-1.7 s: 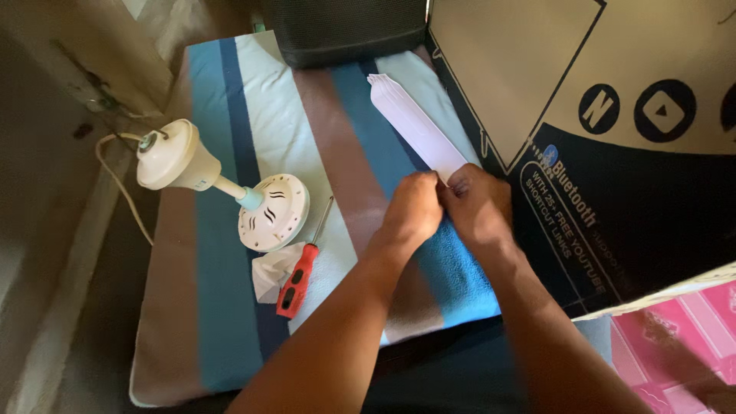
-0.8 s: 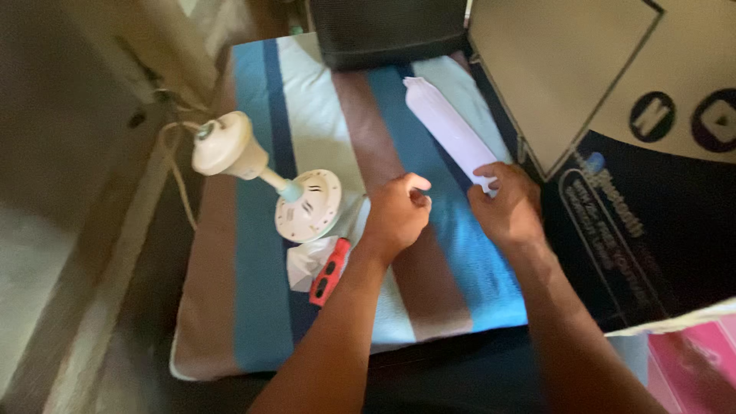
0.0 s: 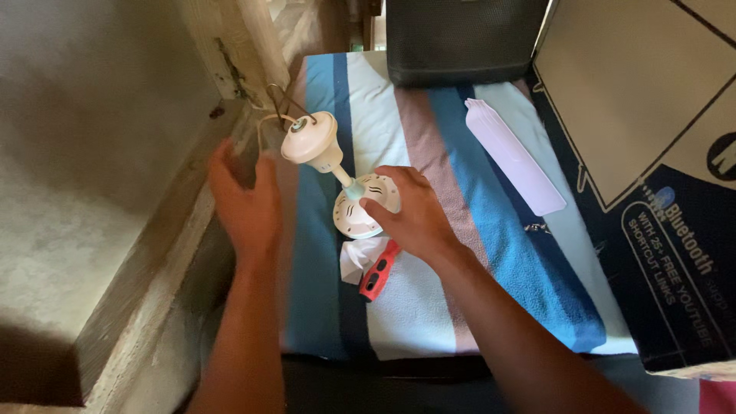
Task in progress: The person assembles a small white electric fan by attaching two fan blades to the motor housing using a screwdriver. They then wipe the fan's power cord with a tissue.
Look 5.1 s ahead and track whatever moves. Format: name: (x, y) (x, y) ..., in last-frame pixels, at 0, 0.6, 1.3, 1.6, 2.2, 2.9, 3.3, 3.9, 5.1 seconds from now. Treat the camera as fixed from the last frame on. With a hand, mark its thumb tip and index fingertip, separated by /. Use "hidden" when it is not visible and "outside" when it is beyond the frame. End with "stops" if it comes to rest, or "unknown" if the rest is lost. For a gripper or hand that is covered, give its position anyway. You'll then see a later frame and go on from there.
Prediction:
white fan motor housing with stem: (340, 175) (381, 174) (410, 163) (394, 144) (409, 132) (466, 102) stops
cream power cord with inline switch: (262, 122) (262, 122) (262, 122) (262, 122) (298, 225) (395, 191) (399, 190) (462, 201) (415, 187)
left hand: (267, 152)/(225, 137) (369, 133)/(380, 120) (408, 156)/(429, 172) (409, 136)/(418, 146) (431, 141)/(432, 151) (384, 190)/(381, 193) (368, 216)/(360, 217) (382, 226)/(371, 236) (319, 227)/(309, 233)
right hand: (364, 205)/(379, 171) (432, 123)/(378, 142) (419, 195)/(400, 168) (426, 185)/(419, 180) (439, 181)/(426, 186) (429, 174)/(412, 179) (462, 168)/(454, 164) (400, 217)/(388, 226) (450, 183)/(444, 180)

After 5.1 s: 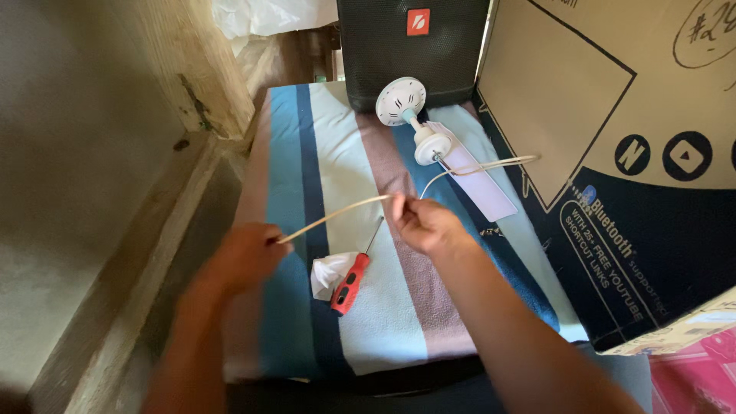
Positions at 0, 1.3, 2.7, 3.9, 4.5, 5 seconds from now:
cream power cord with inline switch: (374, 200) (381, 193) (369, 129) (393, 175) (403, 171) (403, 168)
left hand: (288, 245)/(279, 252) (284, 225)/(285, 229) (267, 215)/(259, 227) (280, 169)/(281, 172) (378, 140)/(371, 135) (354, 194)/(345, 184)
right hand: (410, 196)/(403, 194) (410, 184)/(408, 182) (391, 165)/(379, 170) (347, 185)/(342, 188) (335, 209)/(320, 204) (410, 154)/(392, 162)

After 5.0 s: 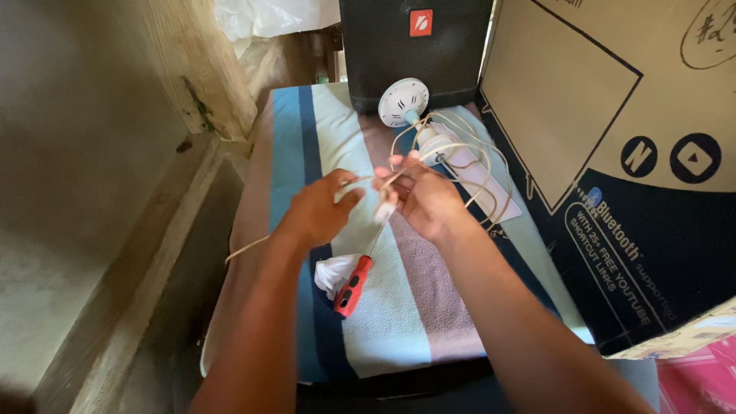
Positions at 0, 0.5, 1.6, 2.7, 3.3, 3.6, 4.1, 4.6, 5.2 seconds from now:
cream power cord with inline switch: (408, 168) (402, 157) (420, 190) (419, 178) (411, 176) (409, 159) (424, 176) (438, 178) (438, 175)
red-handled screwdriver: (354, 284) (354, 284) (354, 284) (354, 284) (366, 238) (412, 203) (463, 257) (525, 257) (545, 243)
left hand: (359, 193)/(350, 183) (366, 165)/(372, 177) (396, 224)/(389, 233) (338, 229)/(340, 224) (376, 239)/(363, 247) (418, 206)/(400, 207) (454, 251)/(454, 256) (514, 255)/(499, 253) (539, 240)/(522, 252)
right hand: (414, 154)/(396, 162) (433, 172)/(414, 165) (457, 157)/(446, 161) (420, 232)/(411, 222) (406, 235)/(399, 227) (402, 252)/(409, 245) (504, 192)/(506, 181) (524, 180)/(521, 167) (522, 169)/(520, 158)

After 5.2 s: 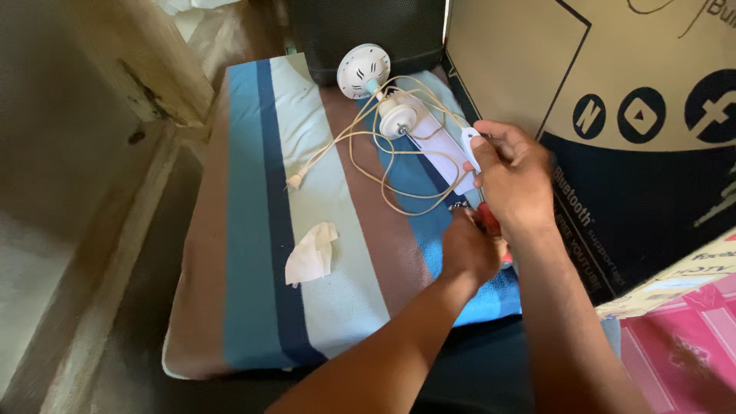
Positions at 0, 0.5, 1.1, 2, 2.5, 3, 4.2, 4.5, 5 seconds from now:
cream power cord with inline switch: (389, 155) (385, 153) (384, 142) (356, 156) (331, 128) (324, 134) (323, 135) (320, 137) (321, 128)
crumpled white tissue: (312, 254) (312, 254) (312, 254) (337, 268) (314, 214) (312, 196) (312, 197) (296, 189) (295, 184)
left hand: (501, 214)/(486, 227) (512, 221)/(494, 220) (357, 215)/(347, 204) (327, 279)/(320, 259) (298, 210)/(301, 204) (305, 207)/(312, 202) (300, 207)/(312, 204) (285, 195)/(304, 196) (293, 183)/(306, 188)
right hand: (474, 142)/(473, 130) (463, 144)/(464, 131) (399, 192)/(403, 174) (347, 253)/(349, 237) (324, 222)/(334, 202) (324, 226)/(320, 199) (321, 228)/(319, 199) (315, 230)/(317, 204) (314, 225)/(317, 208)

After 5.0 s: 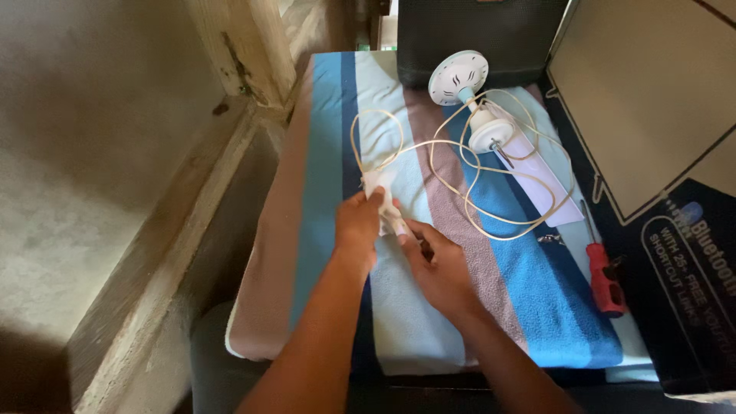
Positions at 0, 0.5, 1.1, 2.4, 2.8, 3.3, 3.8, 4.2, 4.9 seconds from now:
crumpled white tissue: (379, 193) (371, 215) (366, 210) (377, 215) (352, 203) (344, 207) (359, 212) (417, 225) (414, 210)
left hand: (381, 192)/(392, 199) (373, 207)/(375, 217) (368, 204)/(371, 208) (382, 216)/(387, 222) (361, 202)/(366, 208) (352, 202)/(358, 205) (363, 199)/(373, 210) (425, 231)/(431, 238) (410, 213)/(412, 212)
right hand: (401, 241)/(404, 223) (399, 250)/(399, 233) (413, 234)/(407, 254) (400, 250)/(399, 241) (396, 253)/(395, 239) (398, 251)/(397, 241) (410, 253)/(404, 257) (438, 234)/(419, 251) (444, 224)/(438, 221)

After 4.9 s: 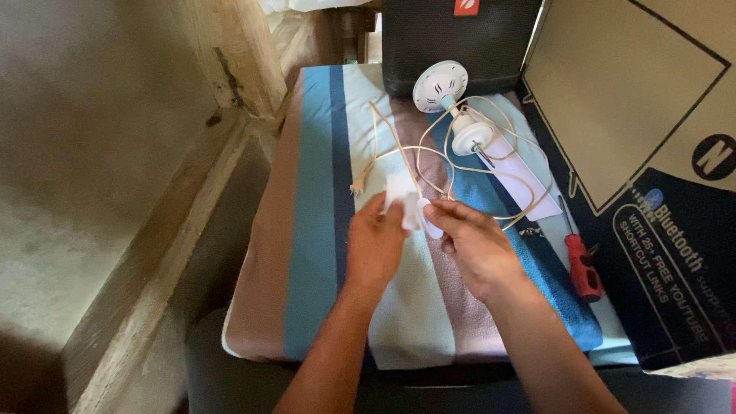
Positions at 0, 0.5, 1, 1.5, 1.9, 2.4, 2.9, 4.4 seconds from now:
cream power cord with inline switch: (416, 148) (423, 162) (432, 165) (431, 167) (431, 168) (428, 162) (417, 153) (416, 155)
crumpled white tissue: (401, 198) (398, 239) (406, 252) (401, 252) (401, 255) (380, 234) (397, 240) (396, 249)
left hand: (398, 202)/(400, 202) (391, 230)/(396, 228) (402, 238)/(415, 242) (409, 245)/(413, 245) (408, 244)/(410, 245) (372, 224)/(385, 228) (401, 228)/(403, 230) (405, 233)/(404, 245)
right hand: (430, 212)/(424, 211) (418, 232)/(409, 230) (425, 233)/(412, 236) (423, 234)/(411, 241) (421, 233)/(409, 240) (416, 237)/(405, 238) (412, 243)/(402, 246) (411, 243)/(405, 256)

